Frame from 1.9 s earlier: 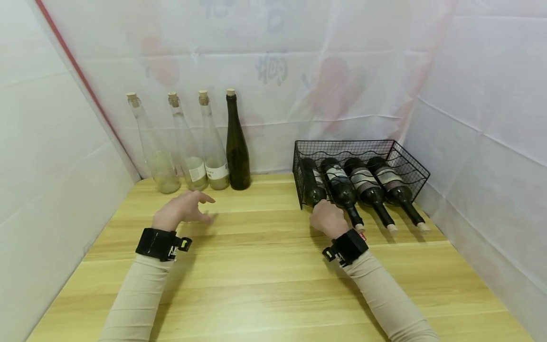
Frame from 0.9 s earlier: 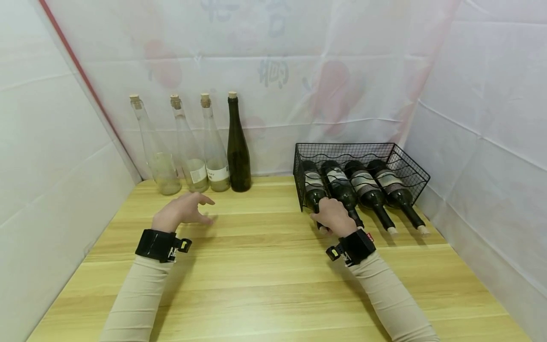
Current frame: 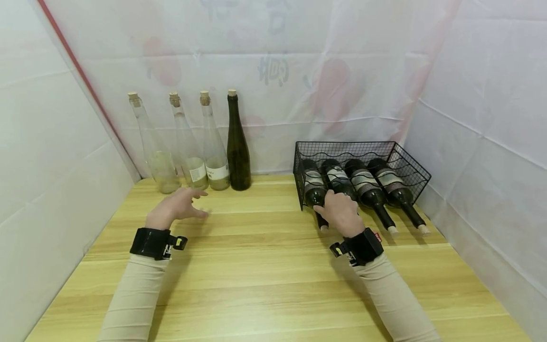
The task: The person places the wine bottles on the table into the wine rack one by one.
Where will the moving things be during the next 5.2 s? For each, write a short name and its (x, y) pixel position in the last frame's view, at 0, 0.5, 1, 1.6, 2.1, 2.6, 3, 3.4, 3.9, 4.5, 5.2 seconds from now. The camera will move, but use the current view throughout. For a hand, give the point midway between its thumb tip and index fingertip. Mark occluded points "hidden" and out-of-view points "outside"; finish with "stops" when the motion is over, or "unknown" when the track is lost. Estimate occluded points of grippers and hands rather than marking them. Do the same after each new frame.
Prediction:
clear corked glass bottle: (155, 150) (155, 150) (155, 150) (157, 149) (157, 155) (178, 170) (206, 180) (227, 195) (238, 203) (243, 212) (247, 216)
left hand: (208, 206) (173, 192) (159, 178) (168, 173) (170, 185) (172, 194) (183, 194) (193, 196) (199, 201) (204, 208) (209, 209)
right hand: (327, 207) (310, 211) (298, 222) (301, 223) (300, 223) (300, 224) (298, 229) (294, 230) stops

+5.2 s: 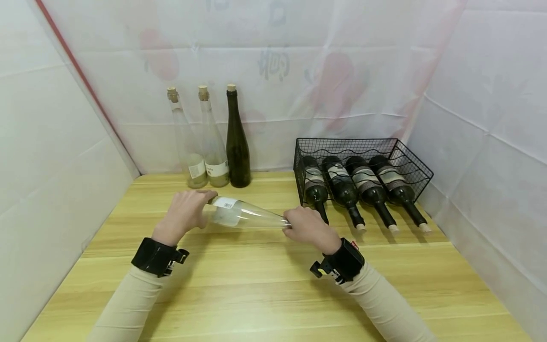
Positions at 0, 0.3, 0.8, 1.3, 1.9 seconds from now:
clear corked glass bottle: (245, 215) (247, 211) (256, 196) (288, 179) hidden
left hand: (208, 207) (212, 204) (215, 192) (212, 193) unknown
right hand: (291, 231) (294, 225) (312, 214) (342, 204) unknown

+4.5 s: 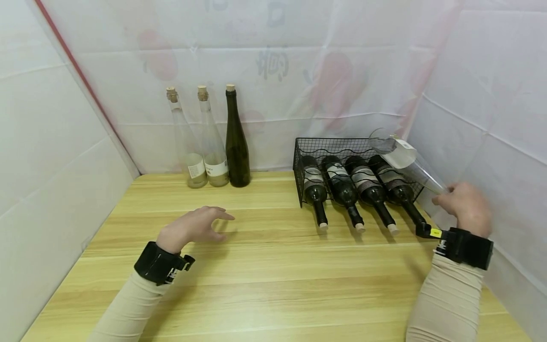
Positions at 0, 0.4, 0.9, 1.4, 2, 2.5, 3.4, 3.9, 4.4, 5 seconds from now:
right hand: (450, 199) (450, 202) (451, 203) (445, 208) (441, 208) stops

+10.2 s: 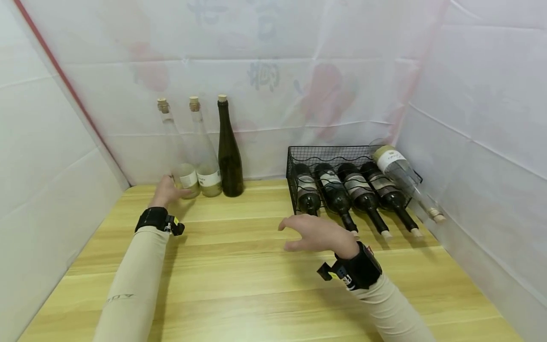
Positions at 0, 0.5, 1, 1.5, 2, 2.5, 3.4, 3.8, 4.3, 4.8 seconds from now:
clear corked glass bottle: (179, 156) (180, 156) (174, 158) (176, 168) (195, 179) (212, 186) (234, 208) (239, 213) stops
left hand: (184, 185) (186, 183) (185, 187) (180, 197) (186, 206) (194, 202) (197, 204) (204, 205) stops
right hand: (285, 242) (287, 245) (291, 242) (291, 242) (291, 242) (290, 237) (286, 222) (282, 234) (283, 245) (280, 244)

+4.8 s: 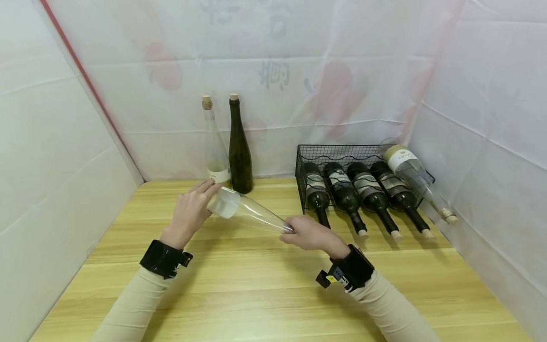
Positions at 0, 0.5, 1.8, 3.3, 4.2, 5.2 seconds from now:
clear corked glass bottle: (250, 210) (252, 208) (293, 178) (352, 161) (377, 160) (383, 165)
left hand: (217, 199) (213, 198) (227, 227) stops
right hand: (288, 240) (288, 237) (333, 209) (389, 197) (410, 197) (413, 201)

